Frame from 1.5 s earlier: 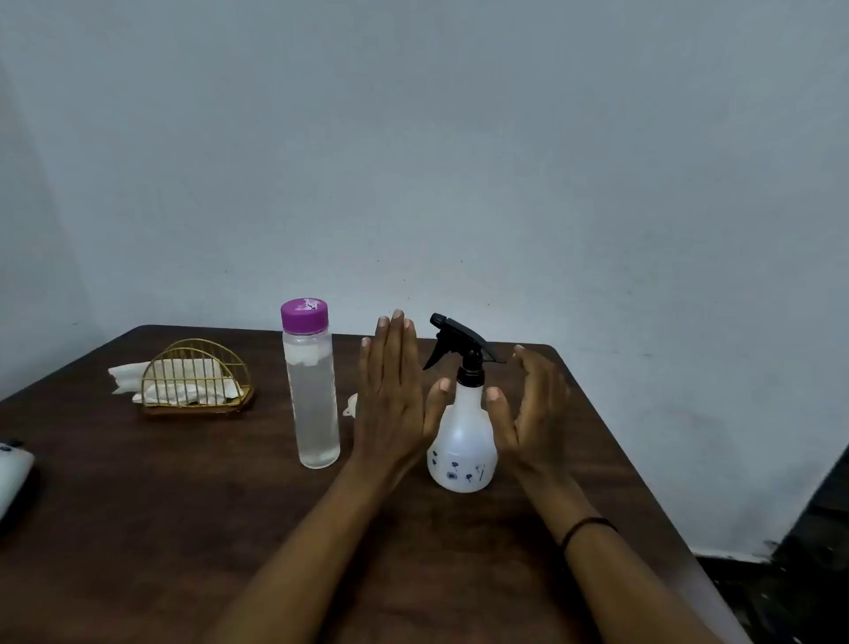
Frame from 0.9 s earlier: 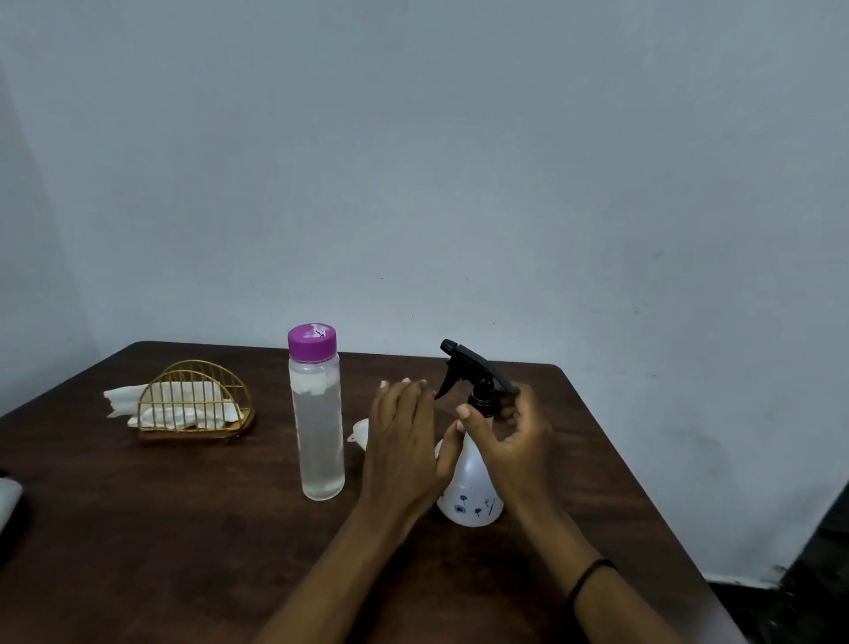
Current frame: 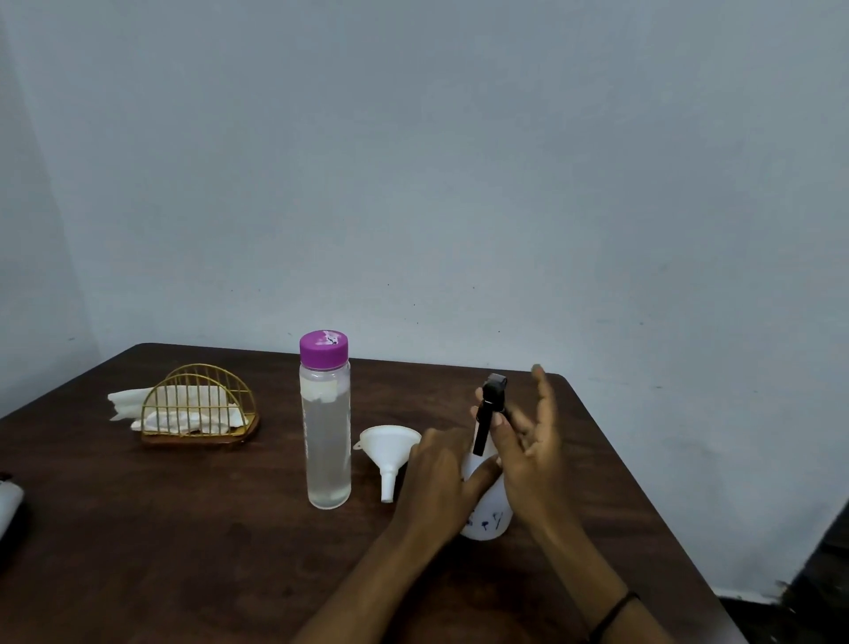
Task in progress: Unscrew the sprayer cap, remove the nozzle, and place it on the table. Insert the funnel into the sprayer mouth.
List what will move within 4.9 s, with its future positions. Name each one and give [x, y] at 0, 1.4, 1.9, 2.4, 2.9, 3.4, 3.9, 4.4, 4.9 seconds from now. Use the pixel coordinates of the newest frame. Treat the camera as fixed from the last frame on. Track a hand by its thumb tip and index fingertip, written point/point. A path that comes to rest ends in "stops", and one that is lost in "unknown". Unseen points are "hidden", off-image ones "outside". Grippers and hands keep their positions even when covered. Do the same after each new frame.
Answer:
black spray nozzle with dip tube: [491, 402] [504, 387] [507, 374] [496, 369] [530, 292] [638, 229] [559, 365] [540, 440] [539, 445]
left hand: [501, 449]/[484, 460] [499, 454]/[476, 468] [500, 457]/[478, 464] [507, 455]/[483, 462] [505, 459]/[474, 451] [501, 457]/[470, 441] [496, 456]/[471, 449] stops
right hand: [489, 417]/[523, 369] [496, 409]/[493, 400] [483, 407]/[494, 392] [484, 401]/[486, 382] [502, 323]/[524, 301] [584, 264]/[613, 253] [544, 384]/[570, 373] [546, 460]/[561, 442] [534, 466]/[560, 444]

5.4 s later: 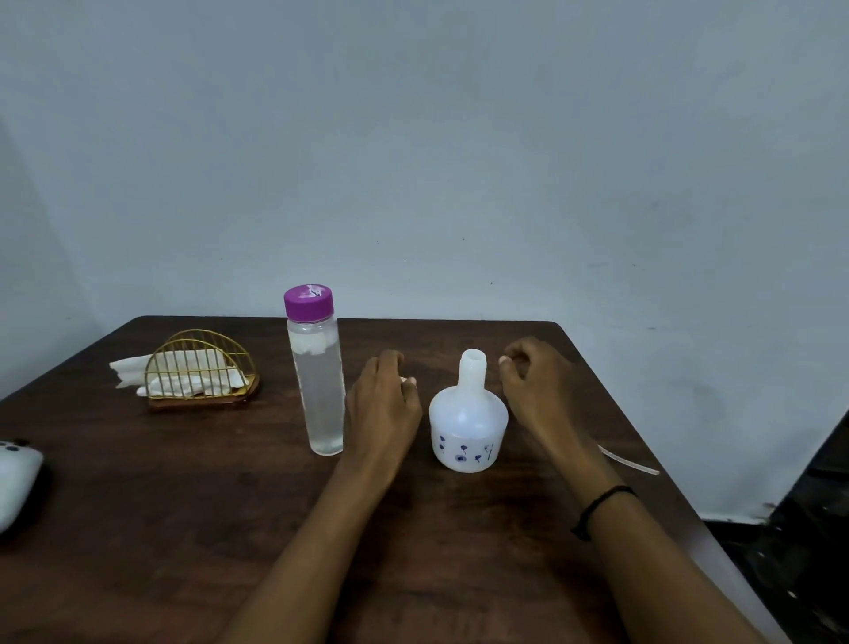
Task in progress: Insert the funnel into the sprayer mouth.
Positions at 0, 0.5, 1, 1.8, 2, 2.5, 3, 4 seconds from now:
white plastic funnel: [405, 382] [397, 393] [403, 394] [426, 296] [451, 297] [467, 301] [479, 326] [473, 325]
left hand: [407, 377]/[399, 356] [405, 406]/[367, 369] [413, 407]/[377, 367] [448, 323]/[390, 279] [470, 323]/[410, 272] [484, 328]/[436, 276] [493, 349]/[444, 290] [474, 354]/[465, 350]
right hand: [508, 354]/[507, 356] [509, 359]/[486, 370] [510, 362]/[489, 373] [519, 341]/[495, 334] [514, 345]/[491, 338] [505, 356]/[484, 338] [467, 377]/[485, 338] [463, 377]/[486, 329]

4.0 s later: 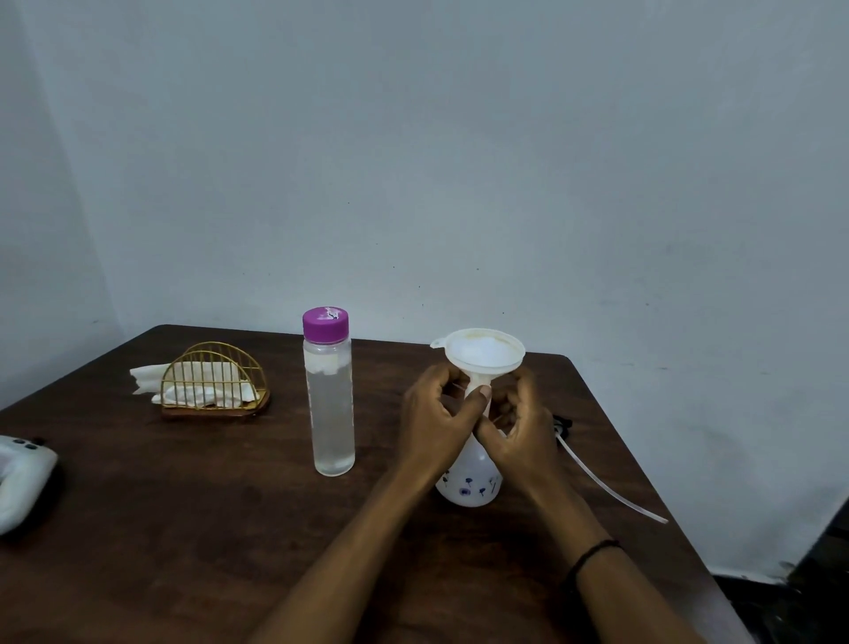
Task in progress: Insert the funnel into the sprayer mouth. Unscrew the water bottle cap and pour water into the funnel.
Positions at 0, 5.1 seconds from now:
right hand: [471, 407]/[496, 361] [309, 330]/[347, 287]

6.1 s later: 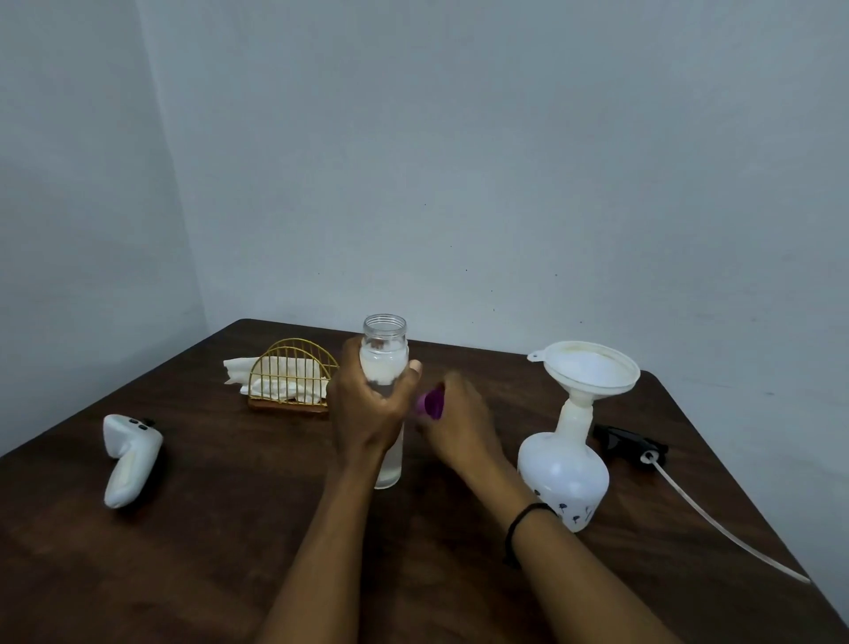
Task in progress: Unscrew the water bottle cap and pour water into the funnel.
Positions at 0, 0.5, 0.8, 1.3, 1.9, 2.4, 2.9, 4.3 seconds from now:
clear water bottle: [385, 401] [388, 401] [395, 402] [464, 428] [739, 441] [765, 463] [785, 459] [799, 451]
purple bottle cap: [431, 404] [434, 416] [437, 425] [442, 444] stops
left hand: [417, 360]/[385, 342] [397, 352]/[387, 345] [394, 350]/[398, 357] [423, 335]/[458, 366] [511, 328]/[523, 374] [532, 342]/[545, 381] [539, 342]/[547, 381] [542, 345]/[547, 382]
right hand: [414, 418]/[434, 389] [412, 415]/[427, 371] [381, 400]/[400, 354] [433, 406]/[465, 372] [675, 410]/[709, 376] [686, 444]/[730, 414] [687, 424]/[725, 390] [696, 411]/[711, 362]

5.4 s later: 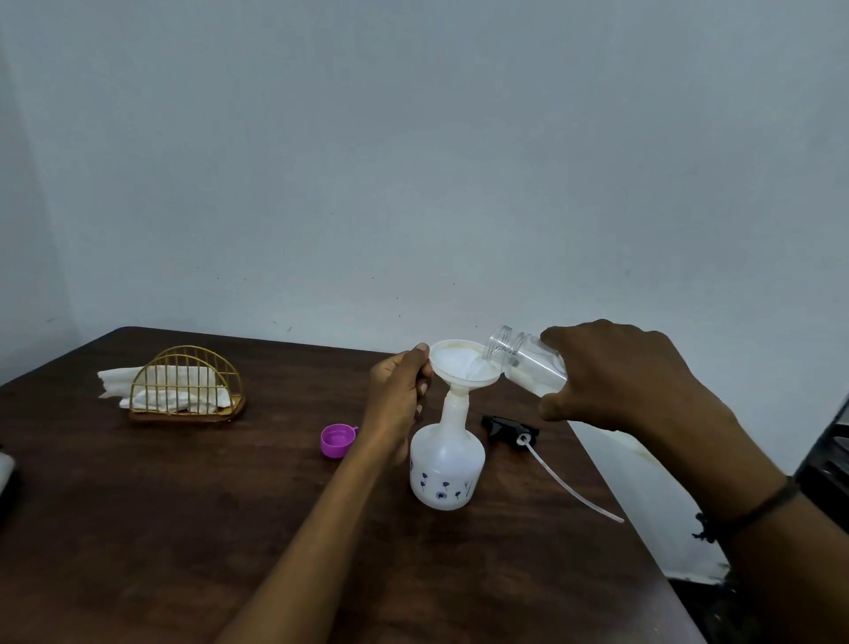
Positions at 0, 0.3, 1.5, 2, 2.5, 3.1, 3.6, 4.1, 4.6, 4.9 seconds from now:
clear water bottle: [601, 414] [601, 414] [601, 406] [601, 403] [604, 400] [604, 393] [604, 385] [606, 383] [607, 374] [605, 370]
right hand: [537, 389]/[548, 354] [536, 391]/[549, 352] [538, 391]/[546, 351] [544, 387]/[549, 350] [544, 385]/[541, 344] [544, 382]/[535, 337] [544, 375]/[532, 331] [547, 375]/[533, 328] stops

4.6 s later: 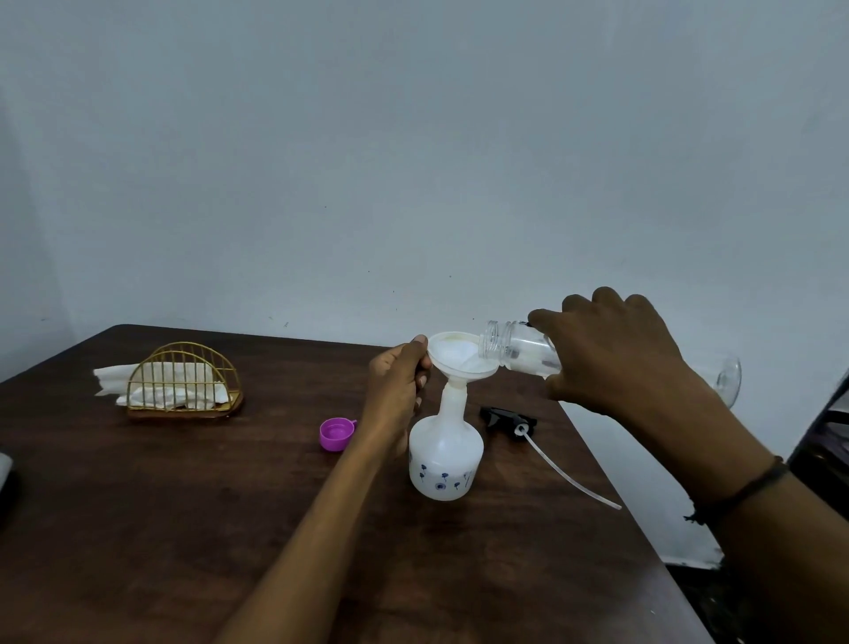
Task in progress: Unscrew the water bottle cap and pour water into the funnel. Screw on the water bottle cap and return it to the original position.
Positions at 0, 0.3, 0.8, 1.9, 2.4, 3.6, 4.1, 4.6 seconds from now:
clear water bottle: [604, 363] [601, 359] [598, 325] [598, 326] [513, 420] [358, 434] [349, 431] [350, 423]
purple bottle cap: [337, 433] [337, 433] [337, 433] hidden hidden [342, 334] [355, 337] [355, 332]
left hand: [422, 336]/[427, 369] [423, 336]/[426, 369] [422, 336]/[426, 369] [381, 354]/[375, 383] [355, 429]/[351, 417] [363, 339]/[349, 322] [357, 341]/[364, 320] [365, 339]/[369, 309]
right hand: [544, 359]/[526, 310] [546, 360]/[526, 313] [582, 357]/[539, 322] [573, 345]/[535, 304] [472, 412]/[519, 357] [326, 408]/[363, 366] [322, 405]/[363, 371] [324, 402]/[370, 362]

